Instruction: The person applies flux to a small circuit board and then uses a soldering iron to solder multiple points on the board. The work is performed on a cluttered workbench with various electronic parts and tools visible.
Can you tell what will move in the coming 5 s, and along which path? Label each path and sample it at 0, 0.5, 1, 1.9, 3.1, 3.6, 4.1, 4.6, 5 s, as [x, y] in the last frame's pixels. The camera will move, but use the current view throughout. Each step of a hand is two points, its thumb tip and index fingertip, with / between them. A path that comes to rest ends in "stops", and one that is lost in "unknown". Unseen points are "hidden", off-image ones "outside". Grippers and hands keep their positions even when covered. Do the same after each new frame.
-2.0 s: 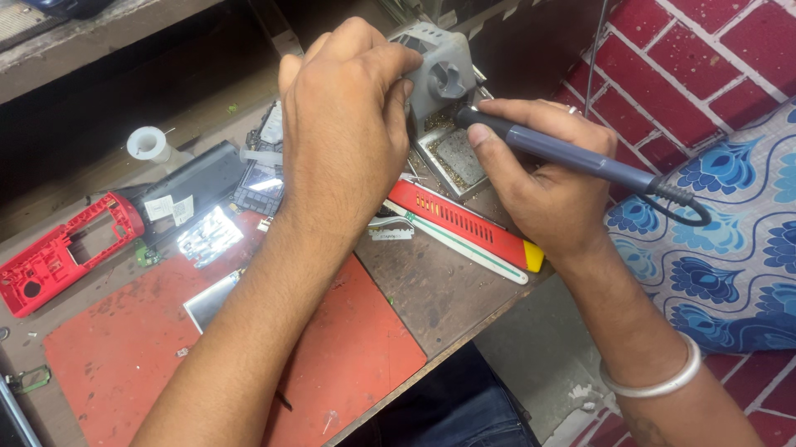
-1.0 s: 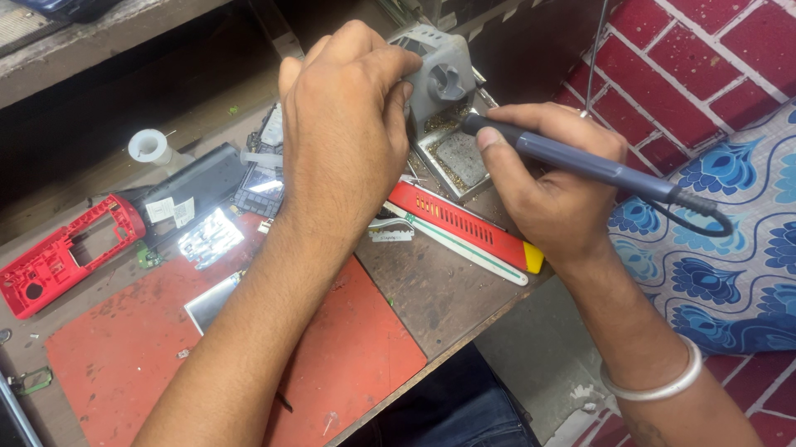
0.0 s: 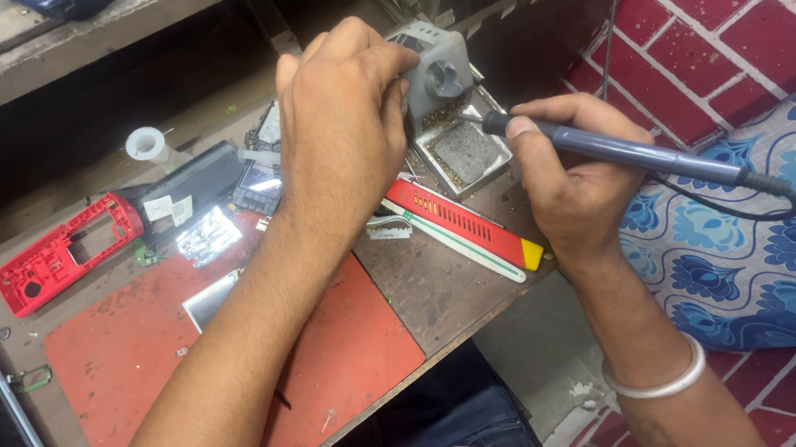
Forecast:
blue-grey soldering iron: [612, 149] [600, 151] [590, 152] [591, 152] [591, 154] [590, 154] [577, 151] [565, 154] [573, 157]
right hand: [523, 123]/[516, 129] [517, 130]/[519, 101] [507, 125]/[495, 119] [506, 123]/[494, 116] [505, 124]/[493, 118] [506, 123]/[493, 115] [485, 126]/[492, 106] [481, 126]/[487, 111] [488, 129]/[494, 116]

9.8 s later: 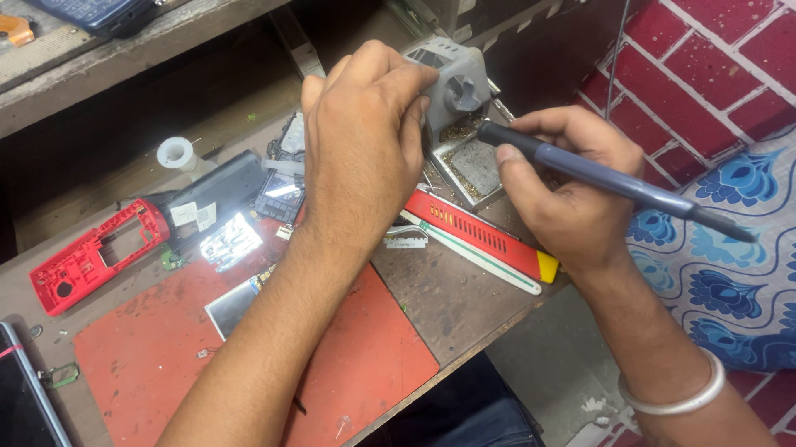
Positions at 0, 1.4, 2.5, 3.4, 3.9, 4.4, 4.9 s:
blue-grey soldering iron: [591, 173] [576, 164] [573, 163] [568, 162] [586, 161] [574, 167] [657, 137]
right hand: [506, 146]/[516, 126] [496, 145]/[497, 127] [495, 138]/[498, 110] [496, 139]/[497, 119] [507, 137]/[505, 121] [492, 139]/[492, 123] [601, 115]/[579, 124]

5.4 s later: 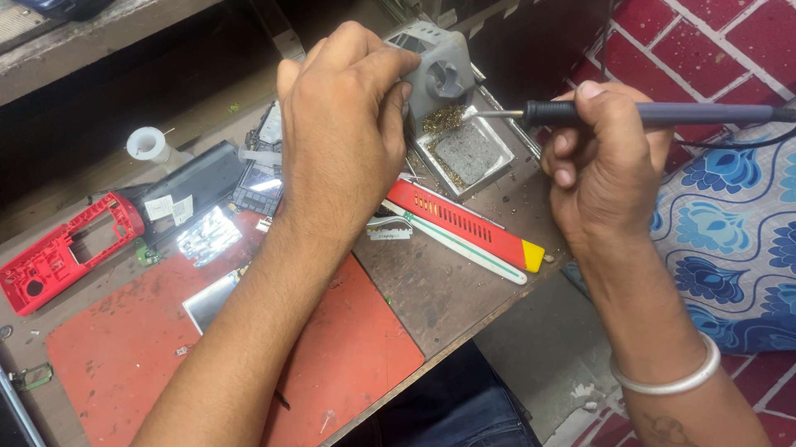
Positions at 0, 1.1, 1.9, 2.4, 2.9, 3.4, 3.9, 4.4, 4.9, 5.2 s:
blue-grey soldering iron: [647, 114] [626, 116] [462, 246] [457, 243] [491, 236] [492, 239] [496, 239] [518, 228] [513, 228] [511, 222]
flux syringe with blue label: [262, 158] [262, 158] [262, 158] [262, 158] [262, 158] [262, 158] [262, 158] [262, 158] [325, 169] [330, 170]
phone circuit board with screen: [215, 300] [215, 300] [215, 300] [221, 301] [227, 295] [221, 285] [214, 303] stops
left hand: [398, 81]/[413, 66] [313, 123]/[333, 96] [175, 259]/[167, 220] [255, 320]/[238, 258] [266, 312]/[240, 243] [263, 284]/[245, 239] [225, 189]/[230, 153] [280, 177]/[297, 147] [302, 211]/[309, 177] [311, 200]/[326, 150]
right hand: [595, 92]/[576, 111] [576, 89]/[544, 62] [369, 237]/[357, 210] [367, 230]/[356, 205] [416, 202]/[402, 179] [411, 208]/[397, 181] [412, 208]/[399, 182] [476, 184]/[451, 143] [469, 181]/[441, 155] [475, 183]/[445, 153]

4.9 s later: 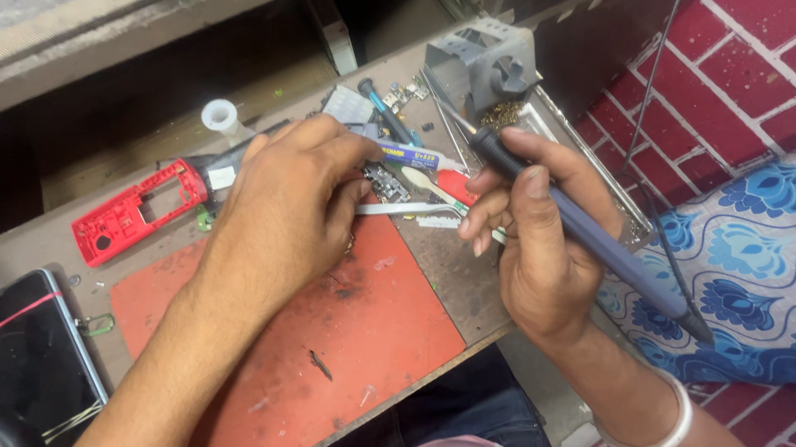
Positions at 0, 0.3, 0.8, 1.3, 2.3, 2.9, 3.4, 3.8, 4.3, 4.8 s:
blue-grey soldering iron: [576, 223] [575, 218] [577, 225] [572, 221] [574, 216] [472, 221] [453, 230] [446, 230] [447, 231] [453, 226]
flux syringe with blue label: [391, 151] [397, 152] [343, 134] [394, 128] [402, 160] [392, 165] stops
phone circuit board with screen: [302, 262] [302, 262] [302, 262] [302, 262] hidden [260, 276] [268, 269] [277, 267] [273, 269] [279, 264]
left hand: [362, 190]/[372, 158] [371, 181]/[393, 133] [306, 160]/[313, 123] [391, 141]/[395, 116] [361, 205]/[369, 193] [249, 275]/[250, 255] [253, 272]/[247, 261] [254, 269]/[251, 265] stops
right hand: [538, 174]/[508, 147] [545, 176]/[512, 147] [542, 174]/[513, 144] [541, 179]/[514, 141] [518, 180]/[514, 146] [372, 233]/[364, 209] [363, 244]/[353, 221] [342, 242]/[339, 225] [349, 249]/[347, 227] [354, 244]/[351, 229]

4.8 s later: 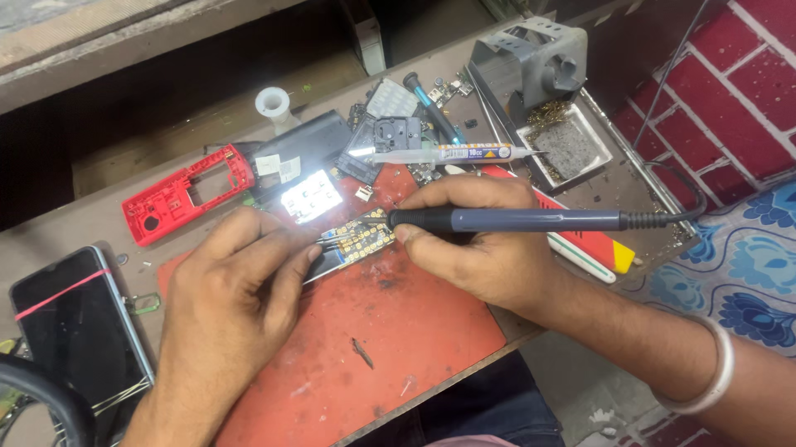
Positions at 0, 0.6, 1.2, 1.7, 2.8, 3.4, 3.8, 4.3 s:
phone circuit board with screen: [346, 246] [335, 253] [324, 260] [323, 259] [325, 258] stops

